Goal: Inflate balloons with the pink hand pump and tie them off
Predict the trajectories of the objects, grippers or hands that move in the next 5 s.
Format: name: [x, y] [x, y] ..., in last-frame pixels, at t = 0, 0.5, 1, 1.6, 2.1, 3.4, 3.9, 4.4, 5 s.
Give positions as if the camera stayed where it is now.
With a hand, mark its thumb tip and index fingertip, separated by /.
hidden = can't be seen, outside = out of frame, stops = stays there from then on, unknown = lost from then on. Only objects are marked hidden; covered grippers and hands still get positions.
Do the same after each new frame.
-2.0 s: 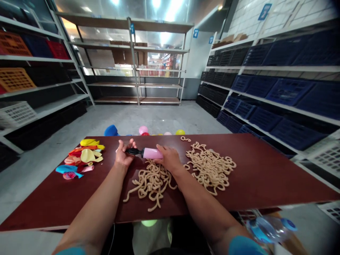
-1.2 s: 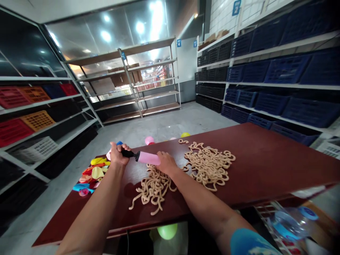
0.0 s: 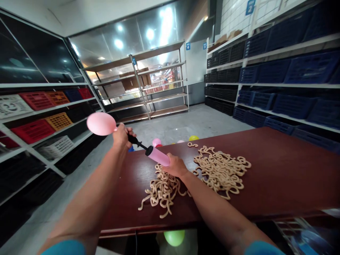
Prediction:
light pink balloon: [101, 124] [104, 120] [93, 118] [114, 132] [76, 110] [113, 123] [70, 106] [116, 122] [82, 111]
left hand: [123, 123]/[124, 130] [127, 125]/[126, 132] [117, 119]/[118, 129] [135, 131]/[135, 139] [113, 116]/[108, 122] [139, 131]/[135, 135] [113, 115]/[109, 120] [140, 133]/[137, 137] [117, 119]/[113, 124]

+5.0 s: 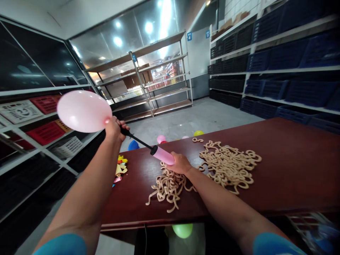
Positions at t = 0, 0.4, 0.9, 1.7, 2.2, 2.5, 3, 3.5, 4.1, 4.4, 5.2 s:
light pink balloon: [84, 111] [115, 125] [76, 109] [71, 113] [114, 124] [79, 112] [103, 119] [62, 104] [109, 128] [69, 119] [100, 119]
left hand: [119, 118]/[116, 122] [142, 130]/[140, 135] [117, 115]/[114, 121] [116, 119]/[113, 124] [141, 129]/[141, 136] [122, 119]/[120, 125] [136, 127]/[136, 133] [116, 116]/[115, 122] [142, 132]/[141, 138] [119, 123]/[116, 128] [134, 125]/[133, 131]

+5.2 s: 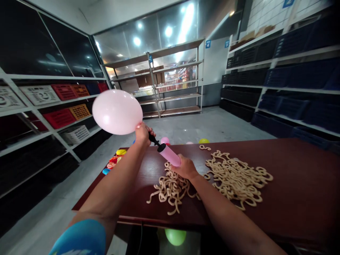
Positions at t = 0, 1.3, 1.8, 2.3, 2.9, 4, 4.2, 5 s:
pink hand pump: [166, 152] [195, 172] [207, 176] stops
light pink balloon: [117, 112] [125, 138] [145, 142] [157, 142] [176, 138] [153, 134] [158, 135] [165, 142]
left hand: [146, 122]/[145, 128] [150, 149]/[152, 153] [158, 161]/[157, 161] [167, 164]/[169, 158] [166, 158]/[167, 164] [155, 152]/[156, 154] [158, 153]/[160, 156] [164, 157]/[166, 159]
right hand: [172, 165]/[176, 160] [189, 171]/[180, 160] [170, 165]/[171, 158] [161, 163]/[161, 159] [166, 155]/[164, 156] [166, 155]/[166, 155] [166, 161]/[164, 161] [169, 154]/[169, 154]

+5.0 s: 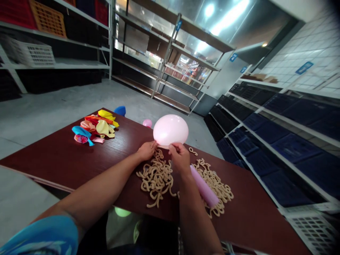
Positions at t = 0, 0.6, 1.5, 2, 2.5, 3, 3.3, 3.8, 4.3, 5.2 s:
light pink balloon: [171, 131] [163, 127] [171, 122] [167, 128] [164, 127] [162, 127] [160, 123] [163, 125] [157, 128] [161, 127]
left hand: [160, 144]/[160, 147] [158, 140]/[153, 143] [160, 145]/[156, 147] [158, 141]/[157, 148] [161, 145]/[162, 150] [162, 146]/[163, 152] [162, 145]/[160, 151] [162, 144]/[159, 151] [165, 148]/[160, 154] unknown
right hand: [172, 146]/[170, 146] [165, 141]/[162, 145] unknown

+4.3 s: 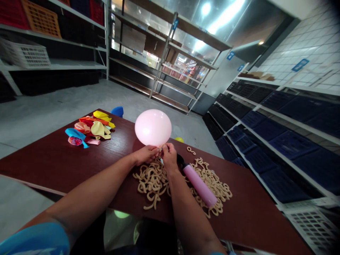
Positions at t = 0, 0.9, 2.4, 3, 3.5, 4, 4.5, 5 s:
pink hand pump: [197, 183] [197, 183] [197, 183] [197, 183] [197, 183] [197, 183] [190, 172] [168, 167]
pale yellow balloon: [97, 128] [97, 128] hidden [149, 144] [161, 143] [150, 138] [141, 137] [142, 139]

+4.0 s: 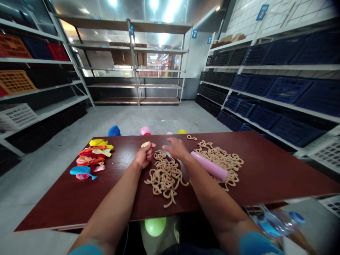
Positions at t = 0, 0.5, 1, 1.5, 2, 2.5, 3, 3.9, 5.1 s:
pink hand pump: [206, 164] [194, 159] [171, 163] [170, 163] [170, 163] [164, 159] [158, 154] [166, 143] [164, 143]
pale yellow balloon: [146, 145] [138, 147] [140, 148] [141, 148] [136, 148] [134, 148] [127, 148] [119, 117] [60, 74]
left hand: [152, 144]/[154, 147] [141, 142]/[143, 140] [138, 142]/[142, 140] [139, 142]/[143, 140] [143, 142]/[145, 140] [143, 142]/[144, 141] [129, 141]/[134, 147] [132, 109]/[132, 121] [113, 91]/[108, 102]
right hand: [164, 146]/[165, 140] [198, 168]/[199, 158] [181, 173]/[179, 159] [180, 173]/[179, 159] [179, 173]/[178, 159] [173, 168]/[172, 155] [165, 160]/[162, 147] [168, 154]/[171, 146] [166, 155]/[168, 148]

